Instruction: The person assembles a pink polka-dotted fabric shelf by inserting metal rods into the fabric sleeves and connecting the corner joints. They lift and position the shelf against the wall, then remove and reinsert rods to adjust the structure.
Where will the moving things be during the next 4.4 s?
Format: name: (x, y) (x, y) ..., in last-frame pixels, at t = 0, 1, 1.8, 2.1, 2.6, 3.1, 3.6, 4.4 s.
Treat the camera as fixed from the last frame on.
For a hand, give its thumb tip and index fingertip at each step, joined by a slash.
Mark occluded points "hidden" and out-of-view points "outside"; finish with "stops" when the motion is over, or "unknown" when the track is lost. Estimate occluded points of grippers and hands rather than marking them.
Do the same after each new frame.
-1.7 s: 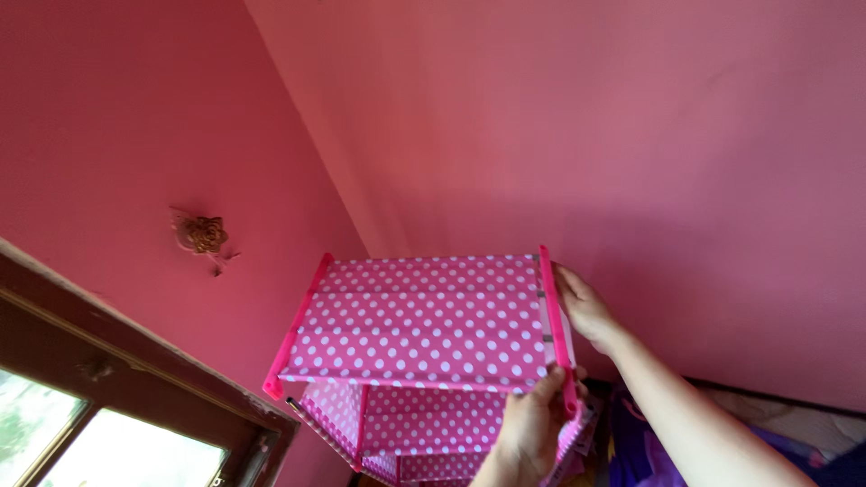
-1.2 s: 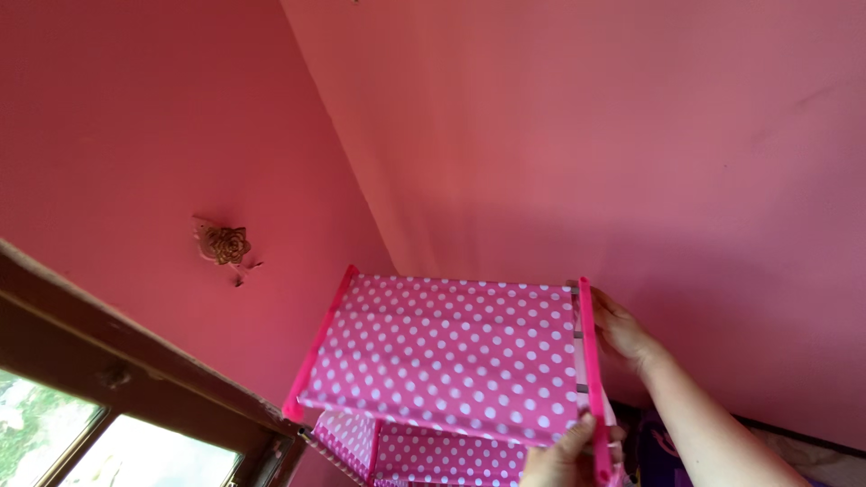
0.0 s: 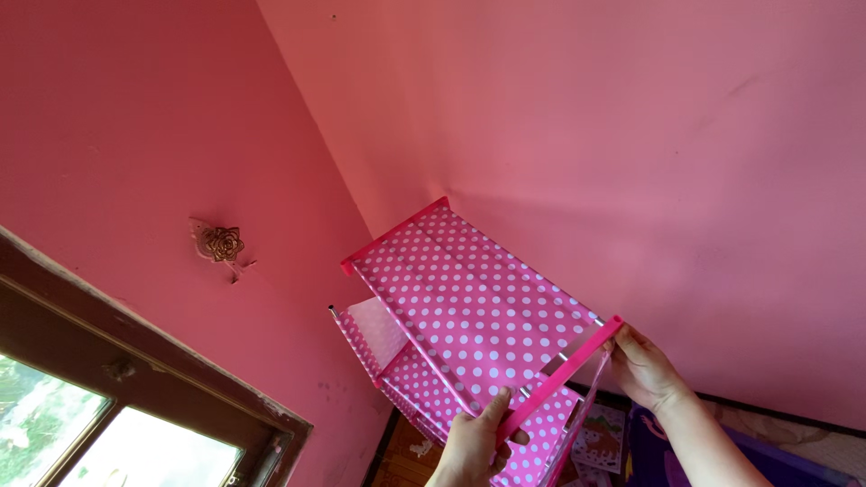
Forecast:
pink polka-dot fabric shelf panel: (467, 308) (458, 291) (462, 289) (452, 307) (445, 313) (430, 331) (432, 343) (442, 325)
pink plastic end bracket: (562, 377) (571, 382) (568, 391) (584, 396) (593, 395) (596, 391) (618, 392) (609, 370)
pink bracket with four metal rods: (395, 234) (405, 229) (413, 226) (385, 249) (373, 260) (351, 288) (347, 313) (341, 296)
left hand: (503, 389)/(517, 416) (640, 338)/(614, 320) (644, 339)/(621, 333) (646, 325)/(621, 323) (643, 316)/(616, 319) (632, 317)/(605, 323) (634, 311)/(610, 322) (631, 262)/(606, 276)
right hand: (625, 329)/(611, 337) (632, 337)/(612, 321) (630, 344)/(613, 327) (628, 338)/(614, 325) (626, 334)/(613, 319) (615, 333)/(600, 322) (614, 335)/(601, 322) (651, 300)/(630, 291)

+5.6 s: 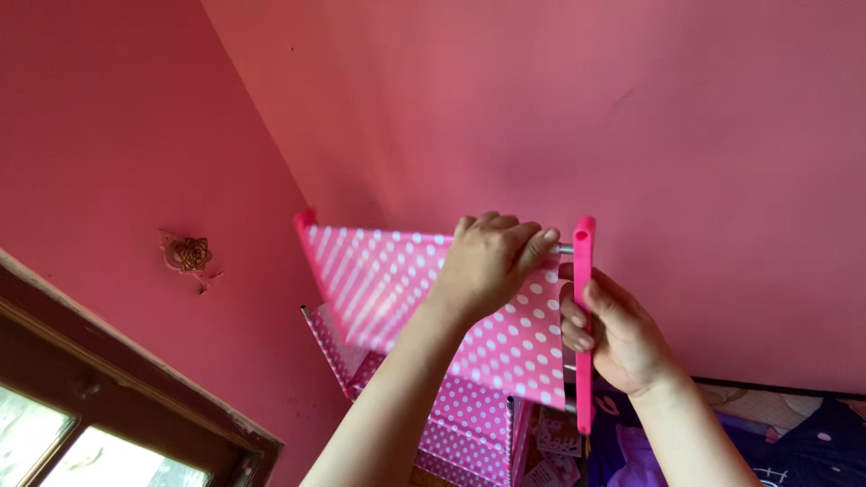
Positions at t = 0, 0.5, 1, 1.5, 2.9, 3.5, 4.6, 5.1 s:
pink polka-dot fabric shelf panel: (419, 304) (492, 282) (469, 226) (415, 198) (350, 229) (440, 290) outside outside
pink plastic end bracket: (583, 325) (571, 371) (566, 390) (549, 322) (529, 315) (613, 391) outside outside
pink bracket with four metal rods: (318, 275) (475, 267) (459, 210) (400, 183) (346, 209) (434, 271) (640, 464) outside
left hand: (550, 238)/(536, 247) (451, 304)/(460, 328) (428, 310)/(446, 302) (404, 297)/(425, 288) (345, 289)/(379, 273) (407, 349)/(445, 334) (532, 380)/(554, 381) (584, 450)/(603, 439)
right hand: (597, 285)/(562, 277) (509, 412)/(494, 386) (492, 437)/(478, 402) (531, 346)/(505, 353) (536, 320)/(506, 376) (533, 376)/(526, 371) outside outside

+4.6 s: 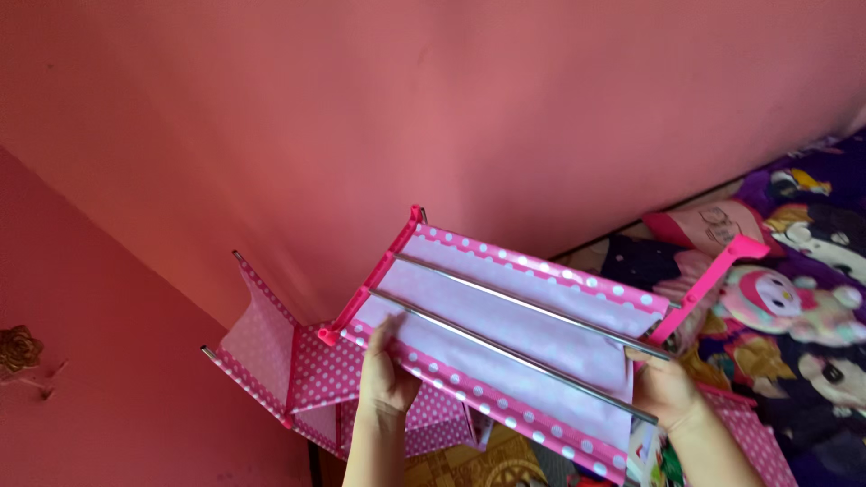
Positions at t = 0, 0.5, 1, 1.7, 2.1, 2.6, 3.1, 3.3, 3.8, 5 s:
pink polka-dot fabric shelf panel: (503, 345) (536, 336) (629, 419) (612, 448) (614, 448) outside outside outside outside (642, 425)
pink plastic end bracket: (690, 304) (768, 384) outside (684, 451) (667, 460) hidden hidden hidden hidden hidden
pink bracket with four metal rods: (487, 325) (529, 319) (617, 397) (600, 430) (607, 432) (738, 486) outside outside outside outside
left hand: (387, 317)/(406, 309) (446, 338)/(455, 323) (559, 385)/(564, 375) (573, 399)/(571, 395) (573, 402)/(569, 396) (720, 430)/(695, 436) outside (715, 439)/(676, 436) outside outside/(865, 456)
right hand: (634, 347)/(599, 336) (702, 400)/(694, 393) outside (681, 463)/(680, 468) (671, 474)/(672, 473) (736, 403)/(732, 399) outside/(797, 472) outside outside/(841, 474) outside/(865, 470)

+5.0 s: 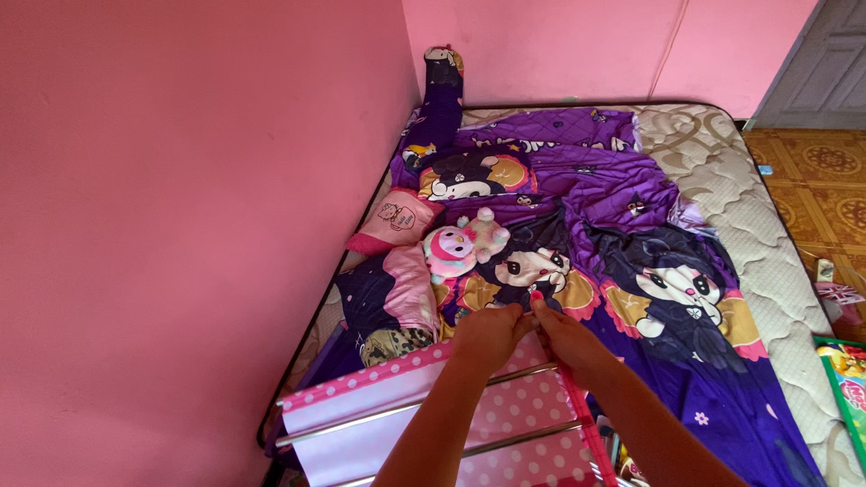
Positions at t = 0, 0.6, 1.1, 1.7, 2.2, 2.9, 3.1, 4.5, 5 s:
pink polka-dot fabric shelf panel: (413, 433) (460, 386) (484, 354) (454, 365) (481, 372) (469, 324) (455, 331) (358, 352) (389, 406)
pink bracket with four metal rods: (494, 413) (487, 379) (504, 345) (563, 358) (577, 367) (569, 349) (555, 351) (601, 401) (594, 389)
left hand: (536, 320)/(512, 324) (494, 300)/(484, 303) (369, 302)/(367, 314) (342, 320)/(349, 326) (305, 369)/(313, 396) (396, 352)/(436, 331) (397, 363)/(425, 334) (398, 367)/(403, 359) (408, 366)/(413, 364)
right hand: (538, 302)/(522, 326) (566, 285)/(543, 301) (614, 266)/(589, 290) (657, 273)/(648, 304) (681, 291)/(669, 324) (688, 300)/(671, 327) (673, 307)/(654, 333) (732, 341)/(717, 370) (727, 337)/(709, 364)

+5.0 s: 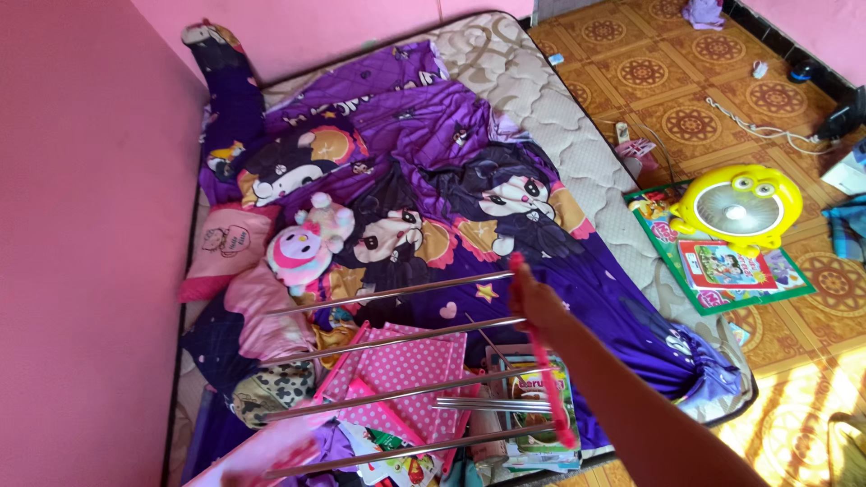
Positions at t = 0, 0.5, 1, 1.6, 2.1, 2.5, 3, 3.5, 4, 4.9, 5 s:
pink polka-dot fabric shelf panel: (271, 453) (338, 394) (322, 418) stops
pink bracket with four metal rods: (426, 365) (350, 369) (349, 374) (269, 342) (234, 340) (269, 341) (353, 379) (351, 365) (392, 348) (324, 408) (316, 415)
left hand: (244, 426)/(258, 414) (341, 393)/(351, 382) (375, 387)/(384, 377) (319, 401)/(335, 378) (221, 418)/(244, 403) (193, 416)/(215, 401) (252, 416)/(268, 408) (223, 355)/(232, 357) (266, 328)/(263, 334) (214, 351)/(221, 350) (210, 360)/(213, 353)
right hand: (523, 264)/(515, 296) (444, 282)/(441, 311) (446, 295)/(440, 324) (402, 295)/(381, 318) (347, 324)/(364, 286) (251, 440)/(219, 388) (237, 391)/(241, 378) (227, 392)/(233, 381) (267, 364)/(269, 353) (223, 383)/(248, 377) (220, 384)/(244, 379)

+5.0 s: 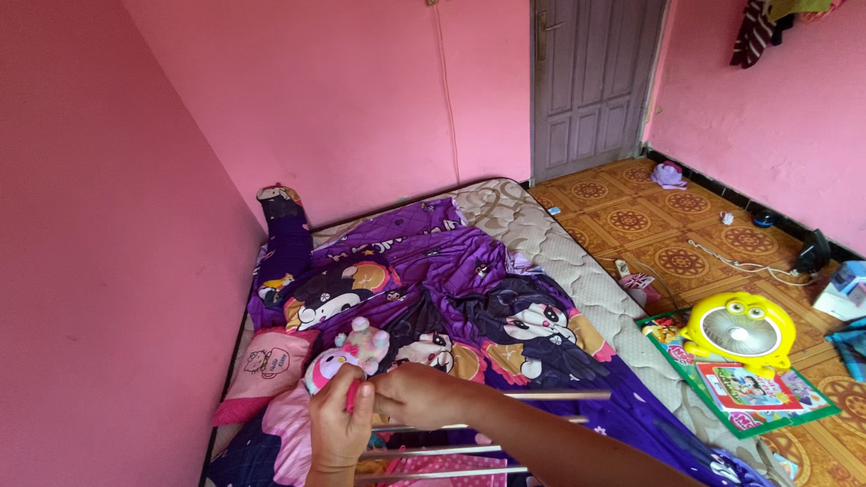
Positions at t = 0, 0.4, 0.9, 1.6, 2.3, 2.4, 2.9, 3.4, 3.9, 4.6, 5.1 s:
pink bracket with four metal rods: (453, 440) (438, 458) (425, 462) (448, 470) (428, 470) (427, 470) (435, 470) (438, 474) stops
left hand: (368, 380)/(362, 380) (378, 396)/(371, 397) (381, 388)/(370, 392) (388, 368)/(379, 375) (390, 378)/(378, 385) (391, 373)/(382, 378) (398, 384)/(389, 389) (400, 381)/(387, 390) (384, 371)/(381, 388) (386, 366)/(379, 386) (384, 374)/(378, 398)
right hand: (370, 406)/(381, 410) (372, 406)/(408, 440) (379, 418)/(390, 424) (392, 405)/(398, 404) (389, 409)/(406, 433) (392, 407)/(404, 413) (398, 391)/(415, 442) (400, 409)/(417, 434) (384, 408)/(390, 416) (398, 410)/(414, 413) (392, 397)/(408, 443)

